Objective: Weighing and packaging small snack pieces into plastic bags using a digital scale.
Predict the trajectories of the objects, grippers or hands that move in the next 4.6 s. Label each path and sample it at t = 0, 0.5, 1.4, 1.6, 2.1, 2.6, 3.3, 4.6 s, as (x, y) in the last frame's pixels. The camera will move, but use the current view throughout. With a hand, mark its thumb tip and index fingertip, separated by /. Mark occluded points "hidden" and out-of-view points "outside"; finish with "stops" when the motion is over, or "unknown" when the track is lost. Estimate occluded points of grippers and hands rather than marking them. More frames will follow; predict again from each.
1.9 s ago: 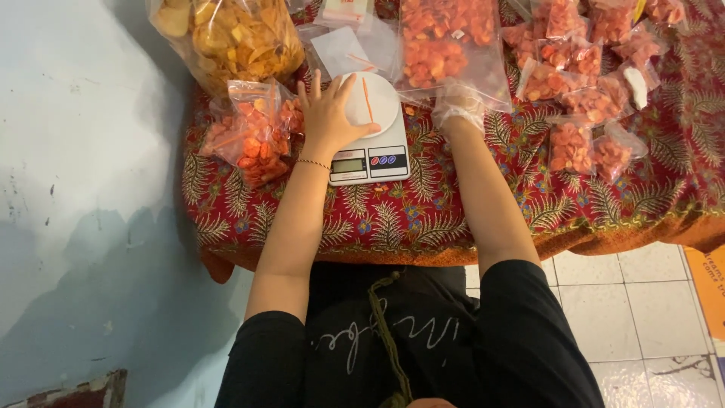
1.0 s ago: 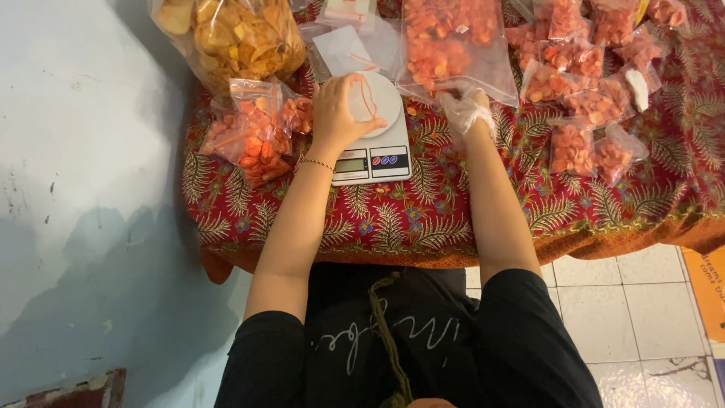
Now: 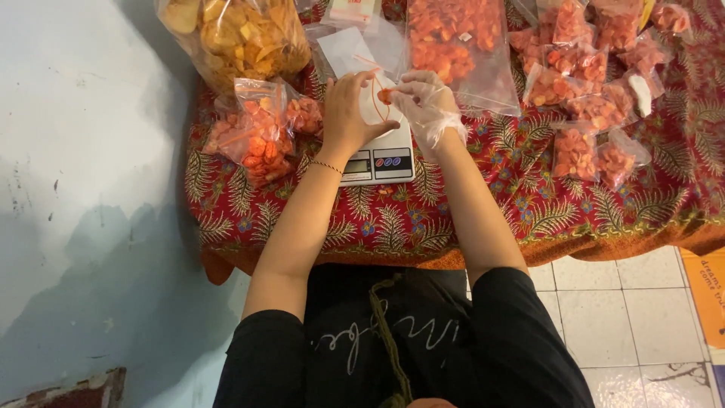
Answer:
small clear zip bag with red seal: (367, 102) (368, 102) (374, 94) (356, 62) (346, 62) (343, 63) (343, 61) (372, 91)
left hand: (404, 125)/(377, 75) (403, 124)/(376, 74) (371, 105)/(368, 80) (356, 85)/(359, 84) (362, 91)/(349, 76) (362, 92)/(351, 77) (361, 90)/(353, 75) (357, 96)/(365, 82)
right hand: (388, 95)/(390, 95) (385, 97)/(392, 96) (431, 85)/(427, 79) (475, 84)/(459, 106) (454, 107)/(450, 82) (441, 117)/(427, 63) (437, 86)/(431, 73) (426, 94)/(428, 84)

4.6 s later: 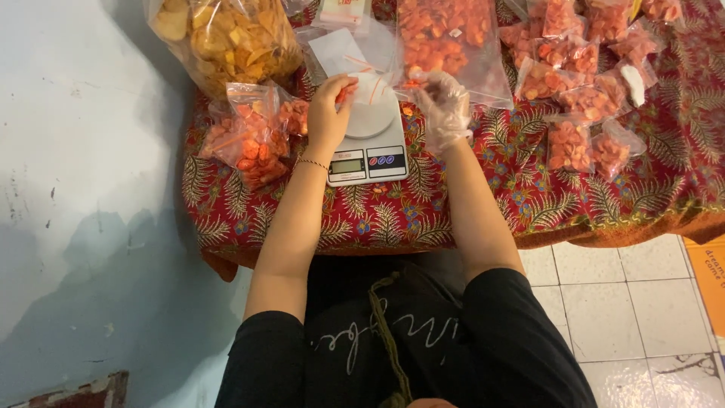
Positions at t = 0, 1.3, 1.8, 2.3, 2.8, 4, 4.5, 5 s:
small clear zip bag with red seal: (362, 90) (367, 87) (345, 67) (345, 68) (345, 68) (351, 73) (361, 80) (368, 86)
handful of orange snack pieces: hidden hidden hidden hidden hidden hidden (417, 87) (380, 58)
left hand: (348, 95)/(355, 81) (360, 97)/(356, 82) (347, 90)/(345, 76) (348, 90)/(345, 77) (348, 91)/(344, 79) (349, 94)/(347, 79) (365, 99)/(356, 79) (374, 107)/(369, 85)
right hand: (415, 90)/(416, 80) (404, 85)/(406, 79) (443, 109)/(439, 108) (441, 118)/(440, 113) (418, 95)/(428, 62) (430, 93)/(426, 80) (414, 94)/(414, 88) (386, 55)/(377, 50)

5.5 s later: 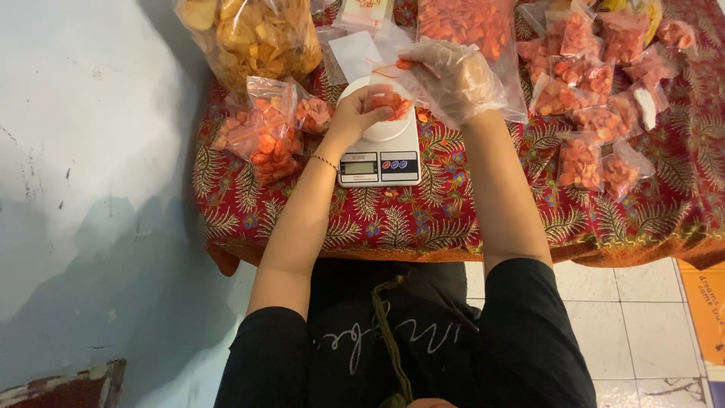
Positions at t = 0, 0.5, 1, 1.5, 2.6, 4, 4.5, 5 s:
small clear zip bag with red seal: (389, 91) (390, 90) (389, 91) (388, 94) (353, 67) stops
handful of orange snack pieces: (404, 63) (423, 61) (409, 61) hidden hidden hidden hidden hidden
left hand: (394, 110)/(392, 91) (392, 109)/(389, 89) (390, 107)/(390, 89) (392, 108)/(390, 87) (373, 92)/(368, 83) stops
right hand: (408, 64)/(402, 55) (412, 65)/(410, 58) (400, 67)/(404, 59) (381, 73)/(378, 73) (470, 120)/(463, 109) (449, 94)/(453, 73) (486, 123)/(476, 97) (461, 95)/(462, 72)

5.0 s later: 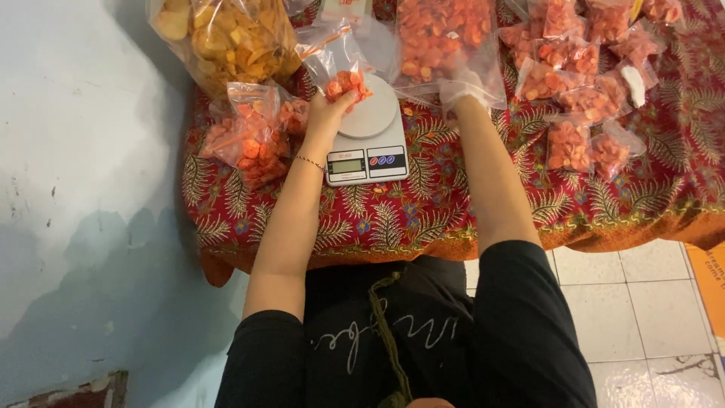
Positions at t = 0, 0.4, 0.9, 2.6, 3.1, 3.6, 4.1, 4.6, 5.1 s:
small clear zip bag with red seal: (336, 65) (339, 67) (338, 65) (345, 70) (346, 70) (358, 82) (363, 101) (365, 109) (368, 115)
handful of orange snack pieces: hidden hidden hidden hidden hidden (432, 101) (407, 92) (406, 98) (404, 100)
left hand: (356, 92)/(348, 82) (358, 92)/(350, 80) (358, 93)/(350, 81) (361, 95)/(353, 81) (361, 97)/(354, 82) (362, 99)/(357, 86) (353, 109)/(353, 87) (382, 132)/(357, 85) (390, 140)/(371, 87)
right hand: (443, 85)/(442, 62) (438, 81)/(435, 80) (433, 114)/(412, 81) (433, 132)/(435, 102) (436, 81)/(433, 78) (432, 104)/(429, 102) (412, 94)/(411, 89) (409, 101)/(411, 98) (409, 102)/(410, 101)

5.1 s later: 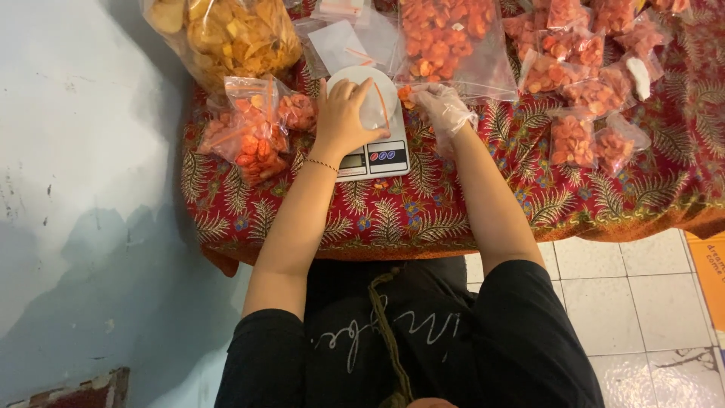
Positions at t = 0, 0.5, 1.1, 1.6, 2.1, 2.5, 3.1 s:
small clear zip bag with red seal: (368, 109) (368, 108) (370, 110) (373, 112) (373, 97) (375, 91) (347, 74)
handful of orange snack pieces: (406, 94) (401, 97) (384, 114) (376, 116) hidden hidden hidden
left hand: (391, 135)/(372, 81) (388, 133)/(371, 86) (392, 134)/(374, 85) (393, 131)/(378, 90) (395, 133)/(370, 79) (385, 109)/(373, 94) (362, 85)/(351, 75)
right hand: (410, 96)/(412, 95) (405, 99)/(405, 95) (388, 108)/(390, 101) (392, 101)/(386, 93) (403, 94)/(400, 89) (429, 72)/(427, 63) (444, 101)/(433, 100)

